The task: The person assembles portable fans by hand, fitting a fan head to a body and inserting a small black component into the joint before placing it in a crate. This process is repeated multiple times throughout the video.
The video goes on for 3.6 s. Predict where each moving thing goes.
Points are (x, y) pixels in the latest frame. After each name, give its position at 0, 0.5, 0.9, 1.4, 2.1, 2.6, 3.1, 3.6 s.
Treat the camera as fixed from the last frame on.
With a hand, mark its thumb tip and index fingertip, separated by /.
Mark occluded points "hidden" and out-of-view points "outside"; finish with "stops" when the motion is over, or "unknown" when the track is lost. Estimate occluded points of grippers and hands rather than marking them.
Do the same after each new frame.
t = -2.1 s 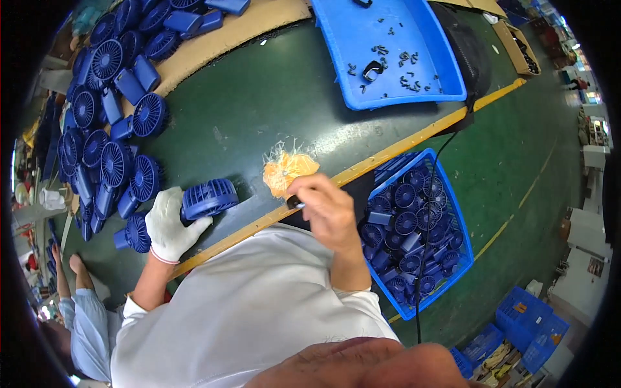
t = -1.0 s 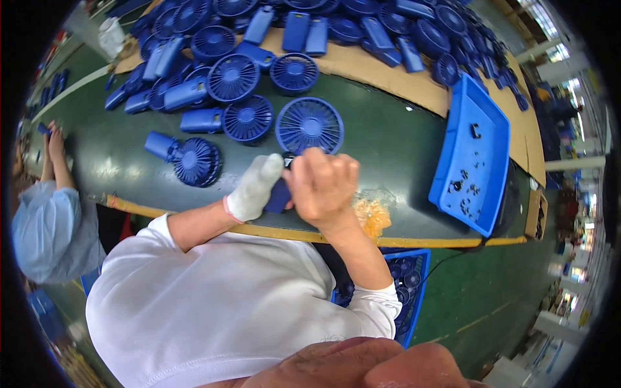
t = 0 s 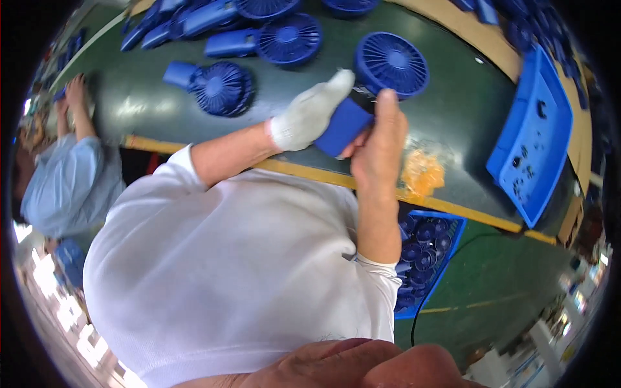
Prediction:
blue portable fan: (374, 87) (456, 128) (485, 152) stops
blue portable fan: (215, 85) (215, 85) (206, 93) (293, 96) (327, 116) (352, 48) (339, 40) (388, 102)
small black joint clip: (362, 98) (446, 152) (472, 161) hidden hidden hidden hidden hidden
small black joint clip: (516, 161) (516, 161) (522, 154) (530, 146) (442, 187) (446, 189) (416, 176) (355, 131)
left hand: (345, 70)/(355, 136) (253, 142)/(261, 104) (196, 112)/(189, 69) (294, 105)/(294, 78) (324, 118)/(331, 98) (326, 61)/(307, 70) (285, 58)/(321, 80) (368, 163)/(359, 138)
right hand: (386, 90)/(358, 109) (439, 144)/(456, 152) (514, 156)/(513, 169) (532, 148)/(535, 146) (405, 176)/(427, 178) (402, 171)/(419, 180) (385, 164)/(397, 154) (360, 150)/(374, 150)

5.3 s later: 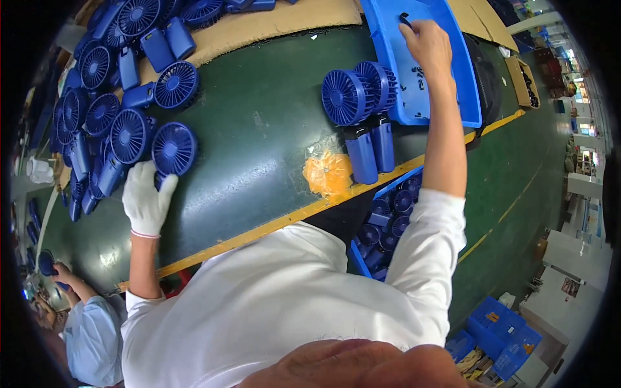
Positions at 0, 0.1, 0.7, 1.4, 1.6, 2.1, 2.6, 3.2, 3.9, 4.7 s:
blue portable fan: (379, 105) (379, 105) (379, 105) (379, 105) (379, 105) (379, 105) (379, 105) (355, 93) (408, 263) hidden
blue portable fan: (350, 114) (350, 114) (350, 114) (350, 114) (350, 114) (350, 114) (350, 114) (326, 107) (408, 263) hidden
blue portable fan: (172, 152) (194, 168) (212, 181) (265, 171) (278, 178) (291, 188) (305, 206) (303, 137) (409, 263) hidden
small black joint clip: (405, 19) (400, 18) (438, 115) (293, 228) (298, 225) hidden hidden hidden hidden hidden
left hand: (169, 178)/(152, 168) (194, 192)/(168, 178) (201, 198)/(183, 191) (258, 221)/(256, 193) (281, 223)/(265, 194) (262, 210)/(261, 179) (286, 215)/(296, 188) (266, 167)/(272, 146) (277, 178)/(282, 154) (293, 211)/(289, 171)
right hand: (397, 27)/(409, 31) (399, 19)/(404, 17) (445, 109)/(451, 100) (284, 246)/(290, 224) (287, 249)/(295, 218) (313, 245)/(289, 201) (295, 226)/(320, 197) (308, 162)/(327, 153) (384, 273)/(391, 276) (384, 203)/(384, 202)

